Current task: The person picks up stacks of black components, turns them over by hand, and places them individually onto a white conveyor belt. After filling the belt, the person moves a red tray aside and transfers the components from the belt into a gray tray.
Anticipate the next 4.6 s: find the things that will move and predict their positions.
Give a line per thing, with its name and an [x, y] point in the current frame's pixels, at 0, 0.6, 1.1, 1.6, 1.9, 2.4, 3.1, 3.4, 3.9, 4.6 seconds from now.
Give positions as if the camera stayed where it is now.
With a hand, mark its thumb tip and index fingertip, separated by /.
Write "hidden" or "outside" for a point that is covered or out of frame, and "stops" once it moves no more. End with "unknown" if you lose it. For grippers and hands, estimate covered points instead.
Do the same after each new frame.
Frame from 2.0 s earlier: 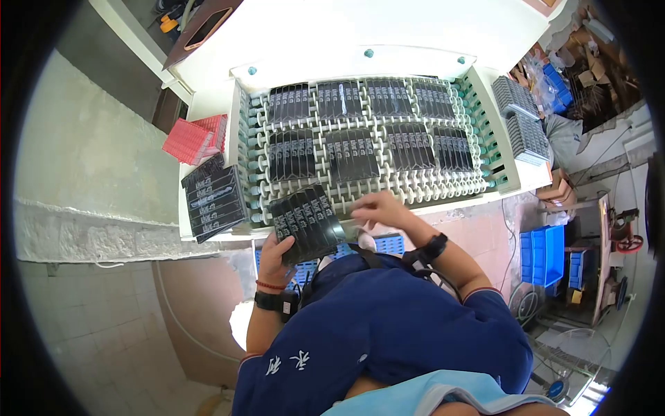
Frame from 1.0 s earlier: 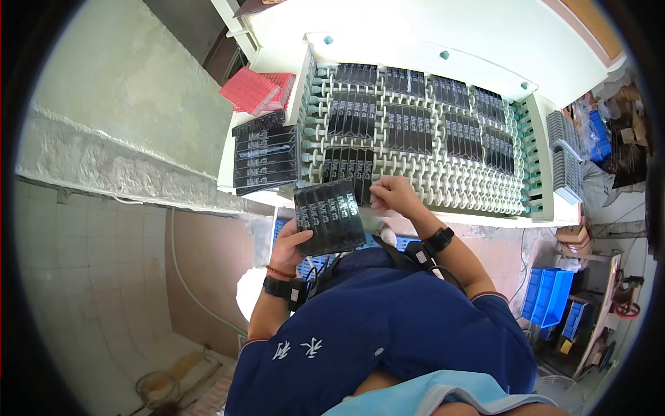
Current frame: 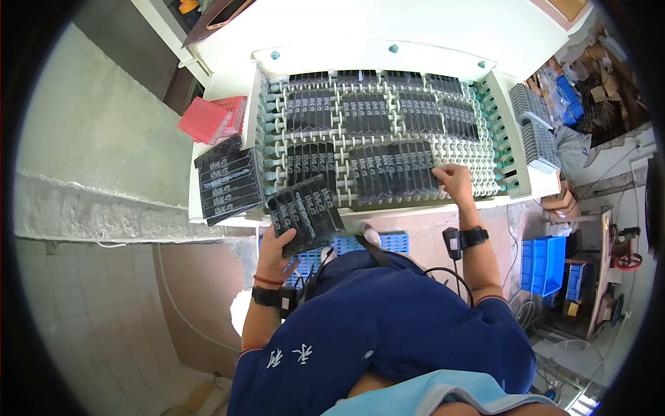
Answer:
stack of black printed panels: [306, 214] [325, 211] [337, 202] [332, 214] [332, 211] [325, 198] hidden hidden hidden hidden
black printed panel: [372, 174] [387, 155] [391, 133] stops
black printed panel: [410, 168] [438, 141] stops
black printed panel: hidden hidden [350, 198] [475, 147] [455, 95] stops
black printed panel: hidden hidden hidden hidden hidden [313, 203] [319, 173] [316, 114] stops
black printed panel: hidden hidden hidden hidden hidden [338, 194] [376, 170] [376, 166] [372, 108] [372, 108]
black printed panel: hidden hidden hidden hidden [436, 159] [361, 187] [427, 173] [424, 168] [423, 157] [417, 129]
left hand: [295, 230]/[294, 216] [310, 226]/[310, 210] [326, 217]/[325, 202] [310, 226]/[320, 213] [315, 221]/[321, 209] [313, 204]/[314, 194] [339, 206]/[339, 177] [367, 218]/[381, 190] [359, 223]/[370, 195] [289, 254]/[282, 236]
right hand: [435, 171]/[438, 173] [380, 190]/[385, 172] [375, 205]/[374, 208] [495, 158]/[497, 160] [461, 173]/[458, 177] [385, 196]/[385, 203] [437, 189]/[449, 171] [418, 195]/[426, 170] [394, 192]/[400, 158] [263, 208]/[240, 153]

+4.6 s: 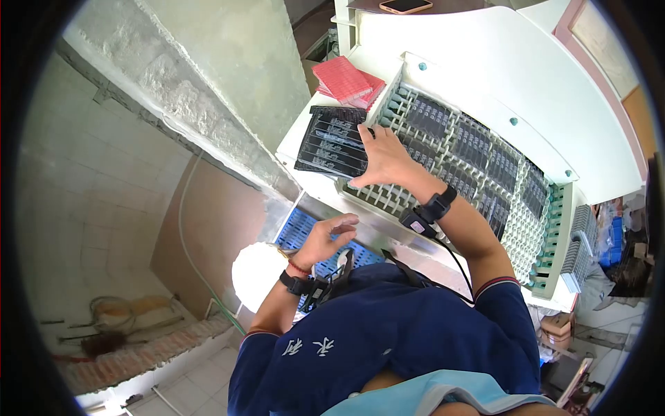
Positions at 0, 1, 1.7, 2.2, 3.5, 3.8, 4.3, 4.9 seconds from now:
stack of black printed panels: [335, 144] [433, 209] [419, 214] [373, 215] [405, 214] [425, 211] [410, 215] [387, 198]
black printed panel: hidden [519, 224] [559, 202] stops
black printed panel: hidden hidden [425, 216] [419, 188] [436, 118] stops
black printed panel: hidden hidden hidden hidden hidden hidden [535, 231] [553, 211]
left hand: [353, 236]/[356, 218] [430, 217]/[438, 208] [407, 215]/[414, 209] [354, 217]/[370, 213] [394, 207]/[405, 209] [414, 209]/[423, 210] [399, 214]/[408, 211] [386, 197]/[380, 180]
right hand: [359, 185]/[366, 127] [485, 236]/[481, 236] [460, 229]/[458, 231] [440, 203]/[439, 213] [450, 233]/[451, 230] [443, 233]/[453, 226] [534, 246]/[540, 245] [453, 230]/[450, 236]

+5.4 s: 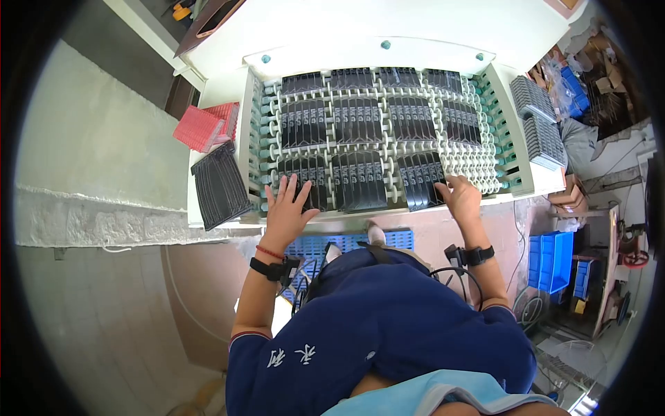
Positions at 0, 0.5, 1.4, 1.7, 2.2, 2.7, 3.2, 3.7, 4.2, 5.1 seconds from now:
stack of black striped panels: [220, 186] [220, 186] [273, 199] [329, 200] [369, 181] [329, 193] [308, 214] [293, 227] [294, 219] [318, 206]
black printed panel: [302, 182] [300, 155] stops
black printed panel: [359, 180] [360, 170] [355, 131] stops
black printed panel: [422, 180] [414, 168] [412, 134] stops
black striped panel: hidden hidden hidden hidden [440, 174] [472, 137] [433, 88] stops
black striped panel: hidden hidden hidden hidden hidden hidden [349, 174] [285, 166] stops
black striped panel: hidden hidden hidden hidden hidden hidden hidden hidden [348, 184] [332, 124]
left hand: [315, 212]/[308, 182] [354, 224]/[360, 194] [233, 256]/[263, 235] [310, 209]/[321, 190] [348, 192]/[355, 177] [309, 204]/[313, 189] [285, 225]/[293, 209] [269, 242]/[274, 223] [278, 227]/[280, 214] [303, 214]/[307, 198]
right hand: [440, 183]/[448, 179] [401, 201]/[410, 171] [297, 205]/[301, 205] [356, 212]/[361, 211] [420, 190]/[421, 182] [478, 147]/[488, 139] [382, 185]/[386, 192] [326, 204]/[334, 212] [387, 186]/[387, 190] [450, 181]/[448, 184]

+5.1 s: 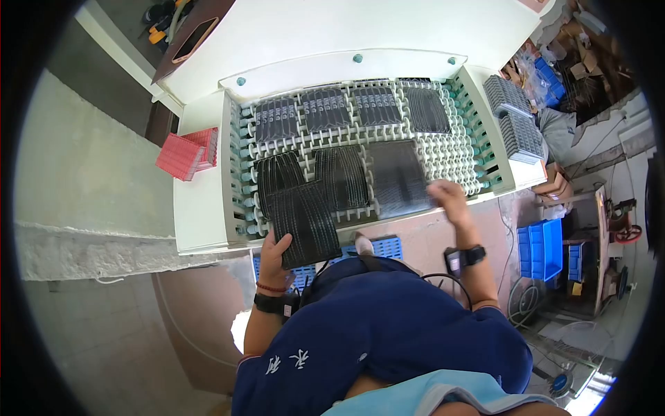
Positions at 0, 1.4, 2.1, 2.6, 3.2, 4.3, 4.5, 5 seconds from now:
stack of black striped panels: [303, 225] [195, 224] [290, 234] [282, 247] [281, 240] [292, 236] [288, 237] [289, 244]
black striped panel: [398, 178] [360, 111] stops
black striped panel: hidden hidden [309, 226] [278, 187] stops
black striped panel: hidden hidden hidden hidden [337, 202] [344, 172] stops
black striped panel: hidden hidden hidden hidden hidden [328, 213] [436, 160] [434, 155]
left hand: [290, 234]/[291, 219] [202, 249]/[184, 230] [277, 249]/[282, 233] [260, 268]/[267, 252] [265, 255]/[271, 242] [276, 246]/[281, 234] [265, 250]/[275, 237] [267, 264]/[278, 247]
right hand: [430, 188]/[429, 191] [230, 229]/[235, 212] [349, 220]/[355, 226] [318, 220]/[325, 228] [369, 200]/[369, 208] [364, 206]/[362, 208] [462, 167]/[459, 169] [357, 195]/[356, 179]

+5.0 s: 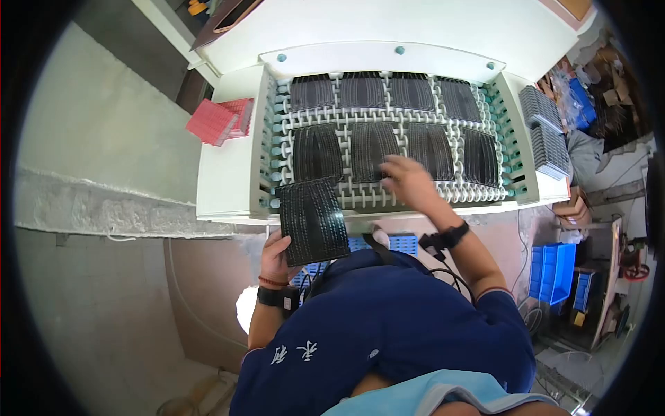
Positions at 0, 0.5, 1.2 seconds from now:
stack of black striped panels: [313, 220] [308, 219] [314, 203]
black striped panel: [375, 151] [365, 138] [365, 138]
left hand: [287, 237]/[301, 223] [288, 235]/[298, 225] [307, 212]/[309, 202]
right hand: [386, 182]/[387, 166] [345, 184]/[346, 179] [394, 211]/[394, 216]

